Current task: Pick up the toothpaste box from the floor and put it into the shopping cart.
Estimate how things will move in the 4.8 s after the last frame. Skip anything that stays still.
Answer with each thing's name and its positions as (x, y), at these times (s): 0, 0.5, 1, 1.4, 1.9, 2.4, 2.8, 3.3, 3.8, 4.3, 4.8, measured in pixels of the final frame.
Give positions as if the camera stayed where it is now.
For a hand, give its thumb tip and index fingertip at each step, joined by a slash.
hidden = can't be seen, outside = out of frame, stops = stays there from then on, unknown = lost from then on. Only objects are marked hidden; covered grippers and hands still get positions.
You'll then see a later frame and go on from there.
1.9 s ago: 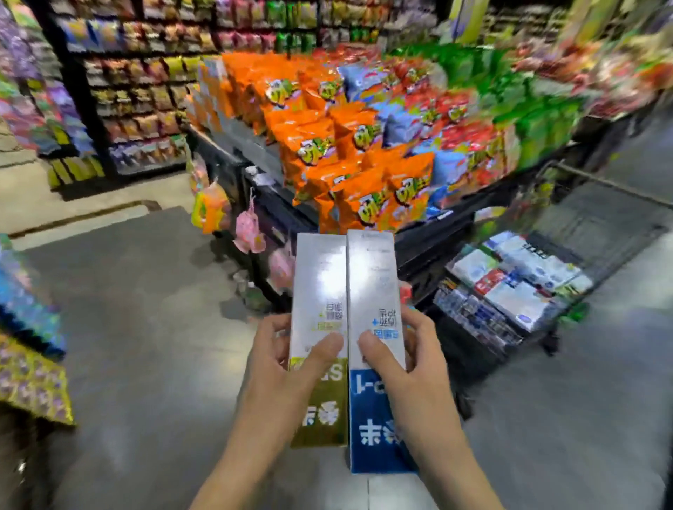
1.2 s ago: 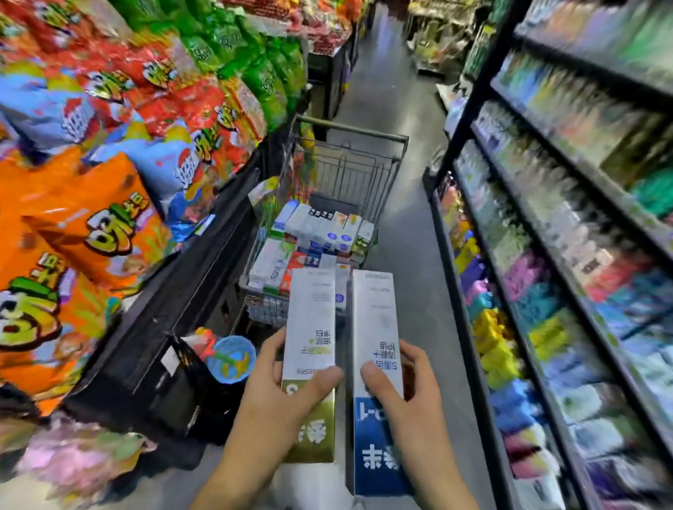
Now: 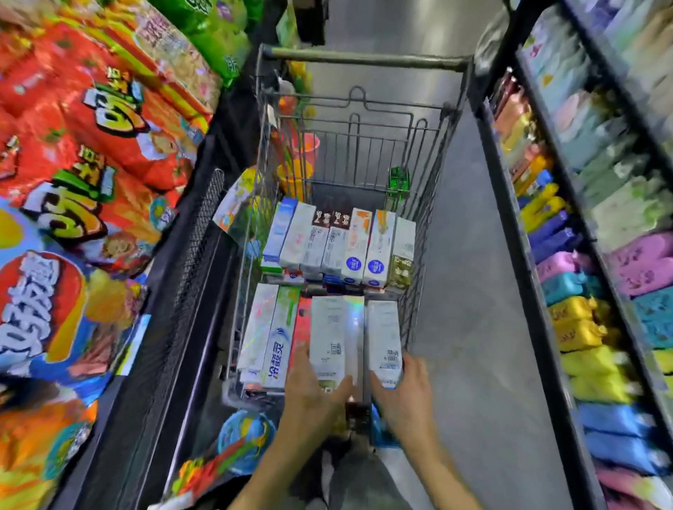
silver and gold SP-3 toothpaste box: (328, 358) (343, 328) (351, 338) (358, 348) (358, 348) (358, 348) hidden hidden hidden hidden hidden
silver and blue SP-1 toothpaste box: (384, 364) (382, 339) (380, 345) (383, 349) (383, 349) (383, 349) hidden hidden hidden hidden hidden
left hand: (347, 379)/(321, 346) (362, 352)/(341, 328) (368, 352)/(346, 321) (376, 348)/(344, 323) (367, 354)/(367, 309) outside unknown
right hand: (370, 374)/(382, 358) (362, 345)/(392, 324) (383, 363)/(391, 337) (389, 360)/(407, 329) (424, 372)/(455, 327) outside unknown

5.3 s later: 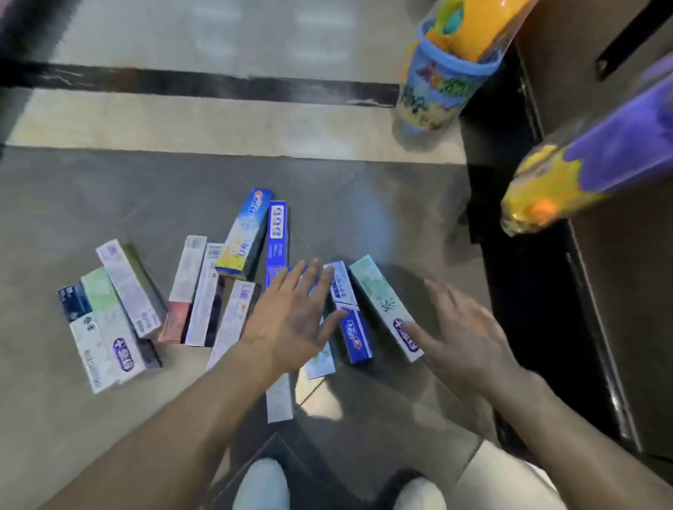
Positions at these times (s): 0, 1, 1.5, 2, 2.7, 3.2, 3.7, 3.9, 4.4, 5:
dark blue and white Crest toothpaste box: (348, 312) (348, 312) (355, 312) (372, 275) hidden hidden hidden hidden hidden hidden
green and white tea toothpaste box: (386, 307) (399, 302) (416, 313) (435, 282) hidden hidden hidden hidden hidden hidden
left hand: (345, 307)/(324, 270) (366, 309)/(334, 295) (372, 305)/(346, 287) (376, 263)/(376, 264) unknown
right hand: (402, 318)/(427, 278) (385, 316)/(412, 307) (397, 323)/(424, 313) (412, 296)/(442, 281) unknown

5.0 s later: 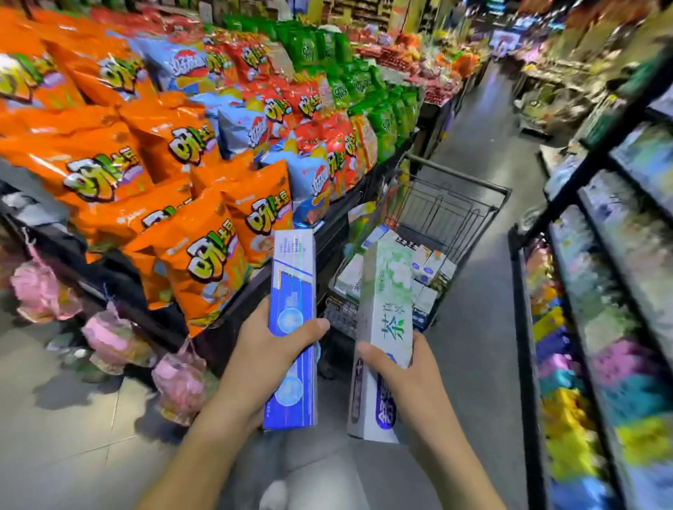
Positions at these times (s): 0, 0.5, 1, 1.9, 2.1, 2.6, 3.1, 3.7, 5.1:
dark blue and white Crest toothpaste box: (292, 328) (355, 286) (363, 284) (358, 310) (361, 319) (366, 333) (359, 330) (359, 330) hidden
green and white tea toothpaste box: (385, 336) (431, 317) (408, 312) (384, 331) (383, 333) (384, 335) (379, 330) (379, 330) hidden
left hand: (329, 324)/(311, 302) (380, 250)/(358, 235) (386, 248)/(381, 234) (383, 268)/(375, 267) (376, 279)/(370, 275) (386, 283)/(376, 280) (388, 273)/(385, 264) (462, 264)/(463, 258) unknown
right hand: (357, 351)/(378, 331) (398, 273)/(413, 272) (403, 265)/(411, 267) (382, 283)/(399, 287) (383, 283)/(402, 288) (392, 284)/(404, 286) (406, 275)/(418, 273) (484, 270)/(517, 279) unknown

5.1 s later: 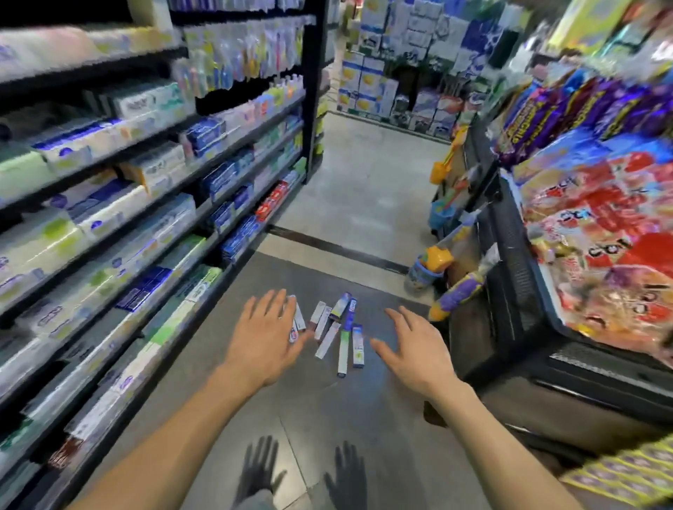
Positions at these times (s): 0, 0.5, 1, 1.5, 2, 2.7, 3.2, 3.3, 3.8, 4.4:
white and lime green toothpaste box: (344, 353) (344, 353) (344, 353) (344, 353) (344, 353) (351, 351) (369, 321) (378, 308) (437, 212) (498, 154)
light blue Crest 3D White toothpaste box: (357, 346) (357, 346) (357, 346) (357, 346) (358, 345) (375, 340) (390, 324) (398, 314) (465, 222) (536, 170)
left hand: (312, 327)/(288, 301) (354, 281)/(337, 267) (356, 298)/(343, 294) (340, 338)/(332, 328) (345, 343)/(339, 333) (352, 348)/(351, 350) (373, 316)/(371, 316) (385, 307)/(381, 305) (449, 219)/(437, 215) (512, 159)/(497, 158)
right hand: (373, 337)/(389, 309) (396, 300)/(411, 297) (383, 312)/(390, 311) (359, 345)/(367, 339) (354, 348)/(361, 351) (368, 343)/(376, 342) (382, 328)/(389, 325) (390, 317)/(398, 314) (453, 225)/(463, 223) (529, 172)/(532, 172)

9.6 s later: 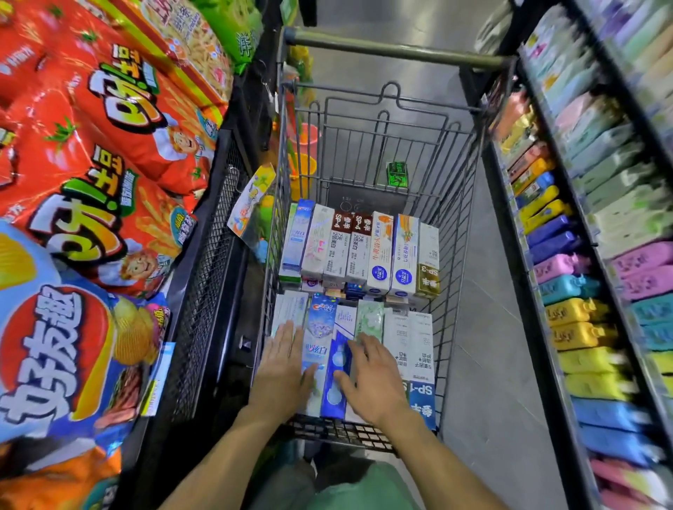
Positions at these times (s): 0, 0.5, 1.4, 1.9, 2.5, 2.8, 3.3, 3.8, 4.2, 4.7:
left hand: (315, 357)/(297, 340) (368, 384)/(364, 322) unknown
right hand: (338, 368)/(350, 337) (418, 392)/(449, 352) unknown

